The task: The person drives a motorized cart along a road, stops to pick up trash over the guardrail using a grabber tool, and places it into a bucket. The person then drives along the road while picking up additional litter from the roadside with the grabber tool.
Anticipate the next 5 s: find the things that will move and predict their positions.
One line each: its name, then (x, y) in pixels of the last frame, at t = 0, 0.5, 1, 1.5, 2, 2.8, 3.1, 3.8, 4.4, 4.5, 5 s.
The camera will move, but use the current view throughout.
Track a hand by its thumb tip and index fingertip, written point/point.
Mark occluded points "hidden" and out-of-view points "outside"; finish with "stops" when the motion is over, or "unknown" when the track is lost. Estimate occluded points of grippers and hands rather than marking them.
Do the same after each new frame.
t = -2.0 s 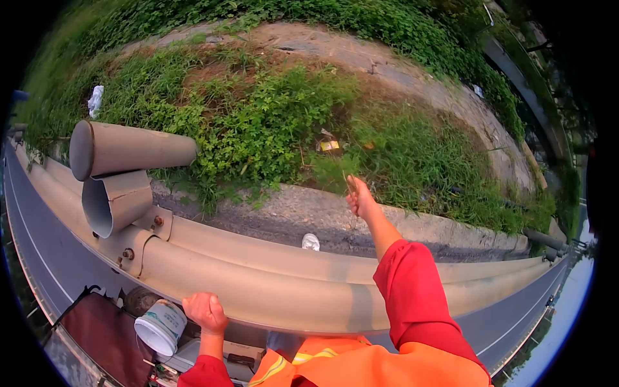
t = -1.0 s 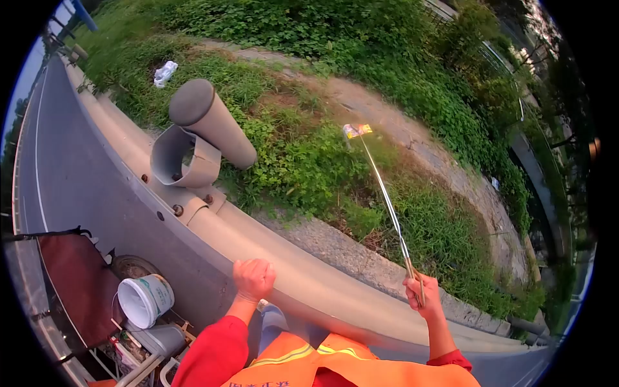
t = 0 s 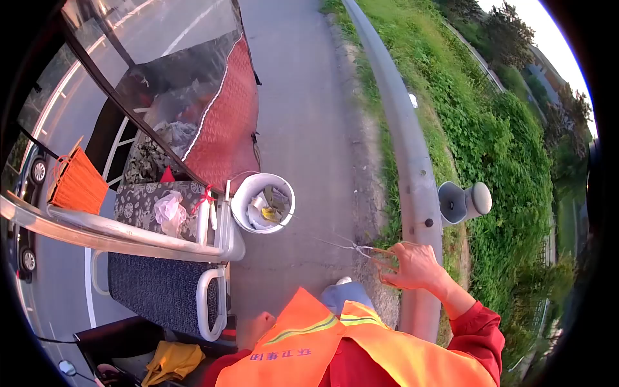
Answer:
long metal grabber tongs: (356, 248) (390, 128) (441, 69) (417, 68) (414, 70) (424, 60) (428, 52) (338, 26) (286, 74) (283, 72) (288, 123)
crumpled white plastic bag: (413, 101) (413, 101) (413, 101) (413, 101) (413, 101) (432, 80) (470, 93) (401, 84) (291, 153) (295, 146) (292, 167)
left hand: (271, 318)/(269, 319) (303, 215)/(301, 219) (315, 116)/(312, 119) (360, 32)/(359, 29) (384, 36)/(384, 35) (383, 37)/(382, 36) (384, 37)/(381, 37) (401, 58)/(402, 61) (398, 75)/(397, 76) (397, 75)/(396, 75) (407, 81)/(406, 82)
right hand: (386, 276)/(399, 255) (463, 161)/(459, 160) (463, 89)/(455, 97) (424, 70)/(417, 73) (411, 68)/(409, 75) (412, 55)/(412, 58) (397, 36)/(399, 39) (326, 22)/(326, 24) (281, 53)/(276, 56) (276, 50)/(270, 53) (274, 104)/(263, 113)

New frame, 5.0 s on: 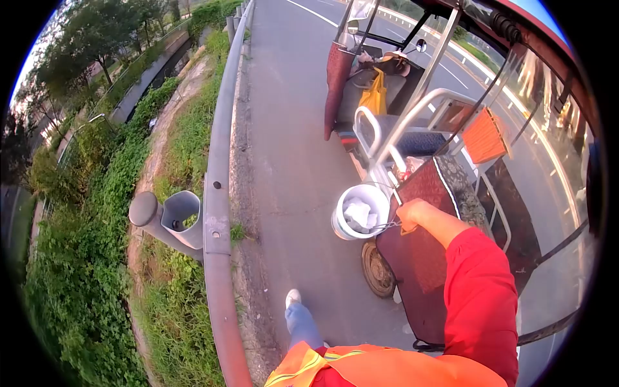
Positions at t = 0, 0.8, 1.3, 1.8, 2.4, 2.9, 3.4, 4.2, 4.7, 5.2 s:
long metal grabber tongs: (385, 225) (468, 204) (390, 204) (411, 179) (388, 177) (336, 125) (293, 50) (386, 48) (376, 46) (366, 42)
crumpled white plastic bag: (360, 214) (372, 176) (364, 196) (358, 164) (350, 170) (350, 158) hidden hidden hidden hidden
left hand: (221, 382)/(222, 384) (199, 266)/(204, 270) (199, 267)/(205, 274) (200, 268)/(204, 274) (202, 270)/(202, 271) (253, 155)/(257, 160) (305, 71)/(305, 76) (366, 51)/(363, 49) (362, 46)/(358, 44) unknown
right hand: (408, 231)/(410, 221) (522, 227)/(529, 218) (421, 213)/(421, 212) (456, 187)/(463, 186) (431, 188)/(439, 187) (388, 166)/(388, 167) (335, 107)/(336, 107) (367, 108)/(367, 118) (366, 113)/(367, 120) unknown

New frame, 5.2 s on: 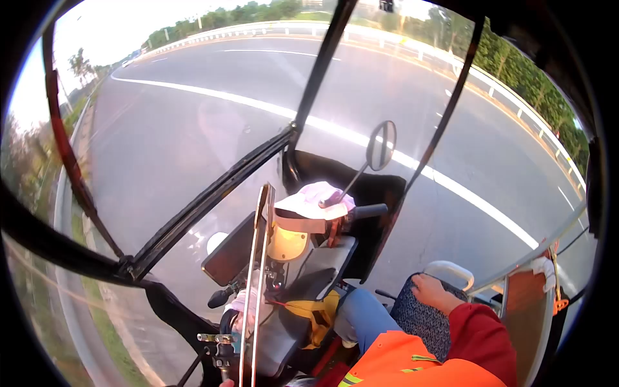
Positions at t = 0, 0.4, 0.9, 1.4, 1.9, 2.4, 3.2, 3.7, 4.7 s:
long metal grabber tongs: (223, 328) (192, 336) (225, 326) (217, 309) (208, 305) (210, 314) (213, 314) (212, 324) (218, 336)
red three-wheeled motorized cart: (324, 290) (324, 290) (324, 290) (324, 290) (324, 290) (324, 290) (293, 301) (291, 304) (304, 308)

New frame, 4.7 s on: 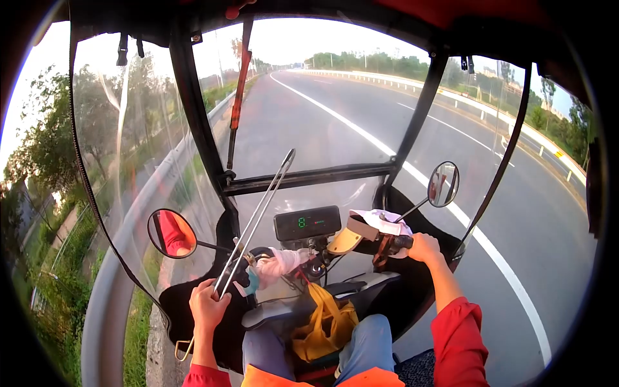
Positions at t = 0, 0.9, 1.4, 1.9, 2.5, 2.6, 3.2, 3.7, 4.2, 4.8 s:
long metal grabber tongs: (246, 240) (244, 232) (281, 256) (413, 336) (416, 337) (415, 337) (413, 340) (397, 326) (378, 299) (134, 228)
left hand: (227, 298)/(214, 304) (227, 295)/(214, 303) (247, 314)/(234, 321) (375, 366)/(359, 368) (338, 378)/(341, 375) (332, 381)/(337, 373) outside (306, 376)/(298, 372) (260, 361)/(253, 350) (205, 343)/(199, 340)

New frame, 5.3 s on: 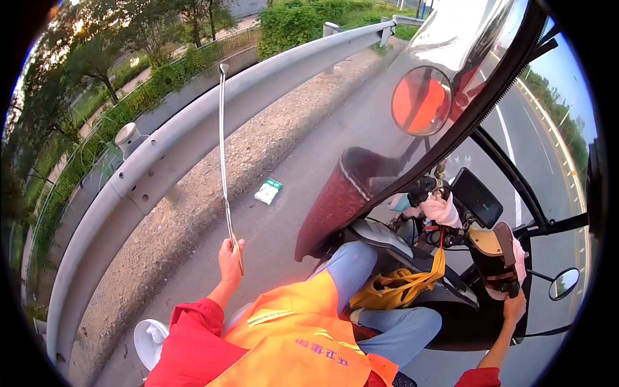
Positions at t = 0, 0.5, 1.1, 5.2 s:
long metal grabber tongs: (224, 184) (237, 235) (252, 226) (147, 253)
green and white packet: (268, 192) (268, 192) (281, 135) (119, 241)
red three-wheeled motorized cart: (440, 242) (430, 229) stops
left hand: (242, 242)/(240, 245) (238, 254)/(228, 262) (258, 235)/(257, 237) (136, 239)/(138, 220)

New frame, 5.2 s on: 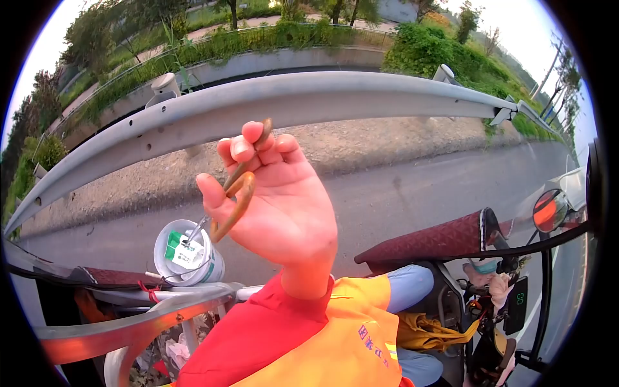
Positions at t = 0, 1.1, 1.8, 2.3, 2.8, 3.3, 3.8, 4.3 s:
long metal grabber tongs: (205, 221) (391, 201) (495, 194) (497, 199) (479, 163) (446, 181) (391, 220) (373, 229)
green and white packet: (184, 250) (337, 296) hidden hidden hidden hidden hidden hidden
red three-wheeled motorized cart: (474, 310) (483, 315) (490, 318) (488, 320) (488, 319) (488, 318) (482, 319) (475, 328)
left hand: (193, 181)/(221, 150) (434, 200)/(441, 188) (498, 227)/(495, 229) (495, 251)/(493, 250) (470, 255)/(468, 255) (416, 224)/(413, 226) (367, 221)/(365, 217) (352, 219)/(353, 218)

